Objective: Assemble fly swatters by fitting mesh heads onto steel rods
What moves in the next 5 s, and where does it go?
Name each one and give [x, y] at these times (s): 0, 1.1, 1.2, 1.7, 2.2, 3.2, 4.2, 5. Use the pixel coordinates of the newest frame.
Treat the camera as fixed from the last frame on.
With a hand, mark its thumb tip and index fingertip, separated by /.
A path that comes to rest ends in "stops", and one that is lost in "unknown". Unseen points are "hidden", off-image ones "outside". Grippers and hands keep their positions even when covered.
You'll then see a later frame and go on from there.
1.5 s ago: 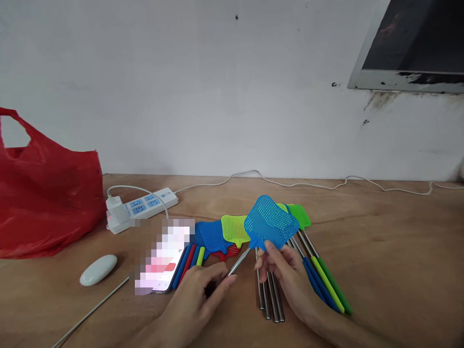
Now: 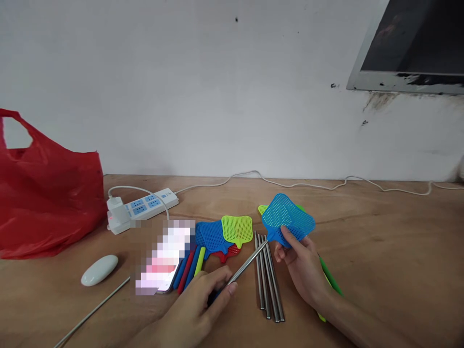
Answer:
light blue mesh swatter head: [287, 219] [292, 217] [292, 215] [295, 213] [268, 198] [271, 213] [268, 215] [268, 215]
steel rod with blue handle: [229, 283] [233, 271] [233, 272] [237, 273] [294, 275] [293, 276] [297, 285] [297, 285]
lime green handle grip: [200, 260] [200, 260] [200, 260] [200, 260] [200, 260] [200, 260] hidden [233, 272]
steel rod: [276, 282] [276, 282] [276, 282] [276, 282] [276, 282] [276, 282] [276, 282] [281, 252]
left hand: [238, 284]/[225, 305] [231, 277]/[234, 284] [231, 278]/[231, 288] [237, 279]/[229, 301] [238, 285]/[231, 306] [238, 289]/[228, 311] [214, 260]/[218, 246] [238, 272]/[244, 265]
right hand: [283, 227]/[285, 237] [283, 227]/[287, 244] [283, 227]/[287, 245] [267, 243]/[262, 249] [273, 224]/[275, 226] [279, 236]/[275, 227] [272, 256]/[278, 263] [275, 235]/[282, 244]

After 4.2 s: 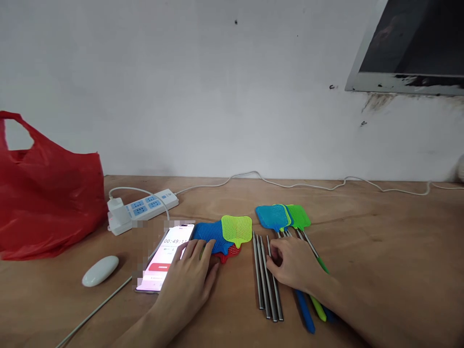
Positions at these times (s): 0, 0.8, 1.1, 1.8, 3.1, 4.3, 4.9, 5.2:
lime green handle grip: hidden [234, 273] [232, 269] [235, 271] [235, 276] [206, 301] [207, 301] [206, 305]
steel rod: [276, 288] [279, 257] [271, 239] [266, 244] [253, 260] [233, 242] stops
left hand: [215, 260]/[218, 246] [239, 273]/[245, 265] [238, 270]/[242, 272] [240, 272]/[245, 269] [243, 276]/[241, 277] [227, 255]/[229, 277] stops
right hand: [272, 256]/[278, 263] [275, 236]/[282, 245] [274, 227]/[277, 232] [268, 235]/[271, 240] [265, 243]/[265, 247] [252, 271]/[238, 255] [252, 270]/[240, 245] [265, 247]/[252, 242]

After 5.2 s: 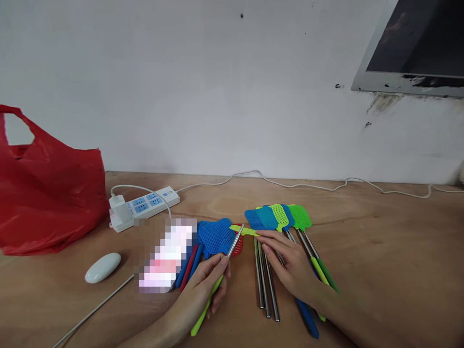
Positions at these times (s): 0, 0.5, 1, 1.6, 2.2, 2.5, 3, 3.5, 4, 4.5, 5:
lime green handle grip: [207, 304] [193, 334] [189, 339] [186, 339] hidden hidden hidden hidden hidden hidden hidden
steel rod: [236, 243] [244, 254] [246, 256] [246, 255] [246, 257] [247, 258] [243, 260] [244, 262] [249, 273] [253, 264] [248, 270]
lime green mesh swatter head: [245, 231] [261, 224] [277, 216] [274, 218] [274, 221] [273, 223] [273, 224] [273, 226] [283, 236] [288, 225] [282, 233]
left hand: [230, 256]/[230, 278] [238, 265]/[232, 290] [240, 268]/[232, 293] [239, 268]/[232, 292] [243, 270]/[231, 291] [244, 271]/[231, 292] [243, 273]/[230, 294] [244, 275]/[235, 298] [248, 281]/[238, 307] stops
right hand: [267, 248]/[253, 242] [273, 232]/[282, 223] [277, 231]/[280, 225] [275, 236]/[276, 226] [274, 237]/[273, 234] [273, 237]/[277, 241] [272, 242]/[273, 246] [273, 245]/[274, 249] [257, 257]/[258, 264] [265, 242]/[264, 247] [258, 255]/[256, 264]

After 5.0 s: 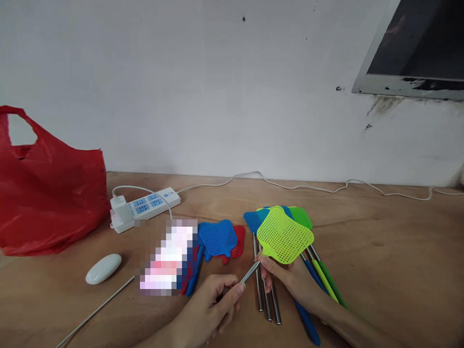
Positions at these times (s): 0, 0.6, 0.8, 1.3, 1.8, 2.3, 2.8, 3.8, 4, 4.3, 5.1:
steel rod: [250, 272] [259, 265] [262, 264] [252, 272] [256, 268] [260, 270] [258, 277] [262, 286] [262, 285] [260, 287] [256, 281]
lime green mesh swatter head: [284, 235] [303, 218] [306, 216] [289, 230] [299, 225] [301, 233] [302, 246] [322, 244] [322, 243] [304, 266] [312, 245]
left hand: [250, 282]/[238, 310] [252, 285]/[234, 313] [251, 285]/[235, 314] [250, 283]/[238, 312] [251, 286]/[235, 315] [251, 284]/[238, 311] [248, 289]/[229, 311] [247, 297]/[226, 320] [248, 299]/[226, 321] [241, 297]/[221, 321] [239, 300]/[238, 314]
right hand: [260, 257]/[258, 265] [273, 247]/[273, 250] [276, 243]/[276, 248] [257, 259]/[258, 261] [266, 253]/[264, 255] [267, 296]/[269, 314] [287, 233]/[284, 233] [282, 276]/[279, 288] [278, 276]/[277, 287] [282, 279]/[273, 258] [296, 235]/[289, 236]

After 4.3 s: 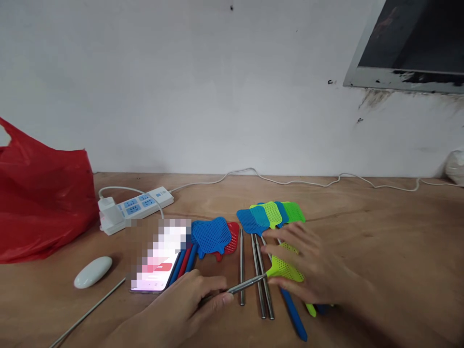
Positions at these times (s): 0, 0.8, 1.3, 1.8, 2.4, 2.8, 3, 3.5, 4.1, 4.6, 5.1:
lime green handle grip: hidden hidden [230, 269] [313, 286] [310, 289] [313, 306] stops
steel rod: [246, 284] [242, 279] [246, 244] [290, 239] [290, 243] [283, 237] [283, 237] [283, 237] [283, 237] [283, 237] hidden
lime green mesh swatter head: [286, 263] [286, 245] [277, 208] [271, 198] [277, 213] [269, 215] stops
blue handle grip: [191, 260] [191, 260] [191, 260] [191, 260] [191, 260] hidden hidden hidden [205, 255] [205, 276] [220, 278]
steel rod: [268, 295] [268, 295] [268, 295] [268, 295] [268, 295] [268, 295] [268, 295] [268, 295] [273, 294] [280, 301] [272, 266]
left hand: [232, 293]/[213, 318] [231, 296]/[230, 309] [233, 276]/[232, 300] [240, 297]/[250, 288] [236, 294]/[249, 273] [221, 259]/[216, 235] [218, 255]/[217, 235] [209, 253]/[213, 252] [204, 251]/[206, 254] [205, 267]/[215, 267] [222, 281]/[230, 271]
right hand: [272, 273]/[264, 254] [286, 230]/[280, 232] [268, 229]/[262, 232] [279, 220]/[276, 223] [286, 232]/[292, 235] [276, 234]/[278, 238] [274, 235]/[276, 240] [260, 261]/[262, 263] [263, 261]/[265, 265] [266, 267]/[272, 273] [267, 256]/[277, 262]

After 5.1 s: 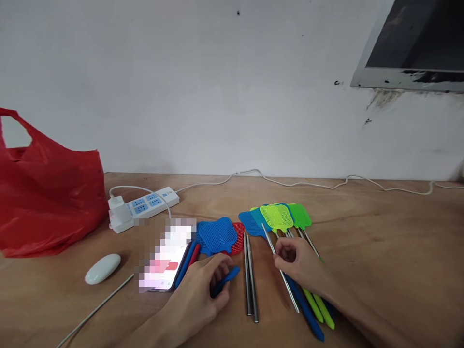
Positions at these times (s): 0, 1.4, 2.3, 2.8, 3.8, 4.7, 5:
blue handle grip: [226, 278] [227, 282] [225, 281] [221, 286] [319, 306] [334, 314] [334, 314]
steel rod: [280, 268] [270, 250] [257, 261] [254, 263] [294, 241] [279, 264] [280, 264]
blue mesh swatter head: [220, 235] [220, 235] [220, 235] [220, 235] [227, 242] [229, 249] [229, 250]
left hand: [228, 282]/[236, 272] [241, 279]/[242, 286] [243, 276]/[240, 286] [245, 276]/[239, 294] [228, 266]/[231, 242] [231, 271]/[221, 237] [231, 267]/[223, 240]
right hand: [273, 259]/[283, 265] [276, 239]/[278, 242] [273, 246]/[275, 250] [272, 247]/[268, 250] [287, 224]/[285, 238] [267, 249]/[264, 259] [266, 248]/[262, 260]

